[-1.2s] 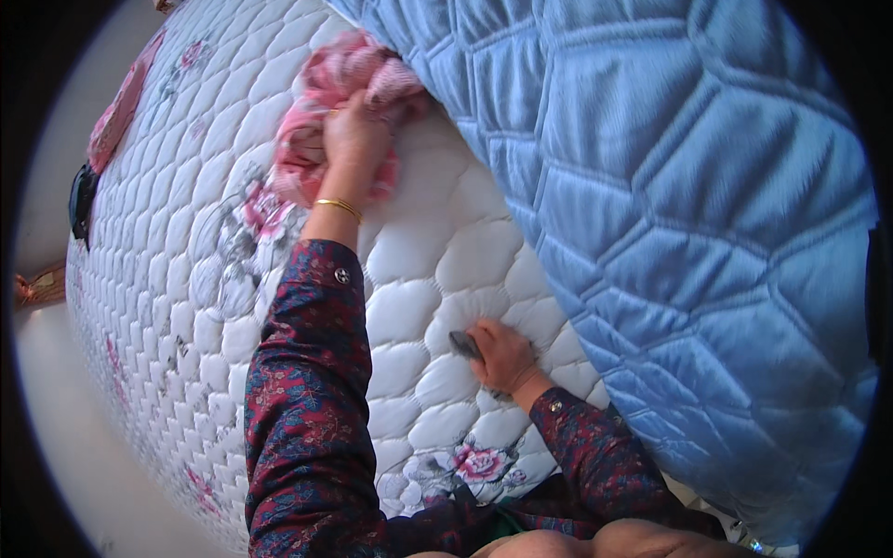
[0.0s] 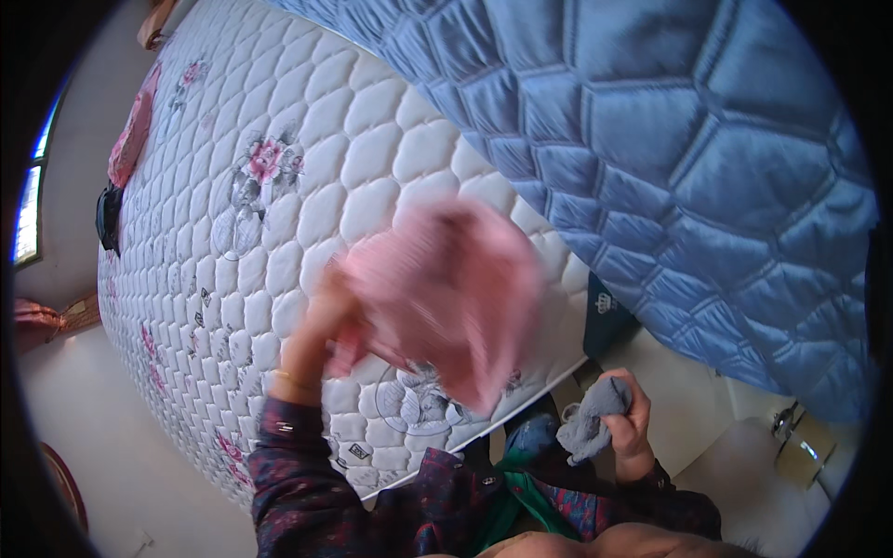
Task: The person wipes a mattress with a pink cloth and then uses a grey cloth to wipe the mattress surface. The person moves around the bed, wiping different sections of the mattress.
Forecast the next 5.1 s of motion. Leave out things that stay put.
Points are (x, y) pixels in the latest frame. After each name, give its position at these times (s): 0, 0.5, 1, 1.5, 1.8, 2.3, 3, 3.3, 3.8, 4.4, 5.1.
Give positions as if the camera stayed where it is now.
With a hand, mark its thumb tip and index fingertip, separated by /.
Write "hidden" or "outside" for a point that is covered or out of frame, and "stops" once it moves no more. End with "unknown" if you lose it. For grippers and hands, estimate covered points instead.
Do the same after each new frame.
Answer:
pink cloth: (440, 296) (522, 269) (413, 324) (562, 341) (487, 500) (511, 355) (426, 322) (543, 482) (286, 408) (514, 529) (435, 462)
grey cloth: (593, 418) (613, 472) (590, 556) (571, 552) (587, 554) (597, 552) (599, 552) (597, 557) outside outside outside
left hand: (406, 313)/(420, 284) (535, 311)/(538, 293) (341, 344)/(344, 321) (550, 386)/(548, 379) (470, 482)/(491, 469) (532, 386)/(535, 369) (453, 365)/(453, 359) (528, 479)/(539, 468) (279, 442)/(264, 421) (510, 537)/(532, 524) (453, 474)/(459, 458)
right hand: (605, 412)/(602, 388) (626, 472)/(629, 446) (601, 556)/(610, 539) (579, 554)/(587, 538) (595, 554)/(601, 540) (602, 552)/(608, 539) (609, 551)/(615, 538) outside/(615, 542) outside/(580, 550) outside/(532, 557) outside

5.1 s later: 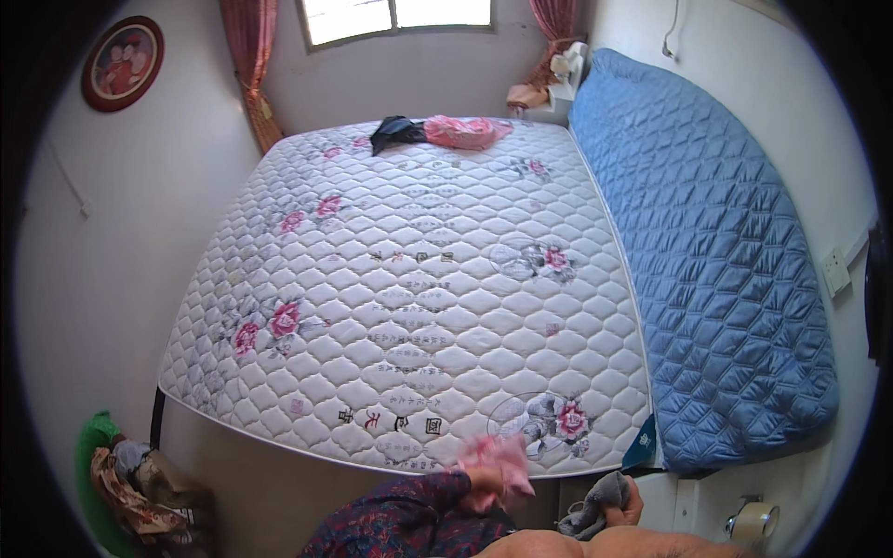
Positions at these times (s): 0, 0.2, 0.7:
pink cloth: (495, 469) (519, 507) (406, 426)
grey cloth: (596, 504) (589, 516) (530, 530)
left hand: (504, 484)/(513, 477) (505, 506)/(516, 498) (404, 470)/(389, 442)
right hand: (604, 495)/(606, 489) (599, 499)/(600, 493) (535, 520)/(529, 509)

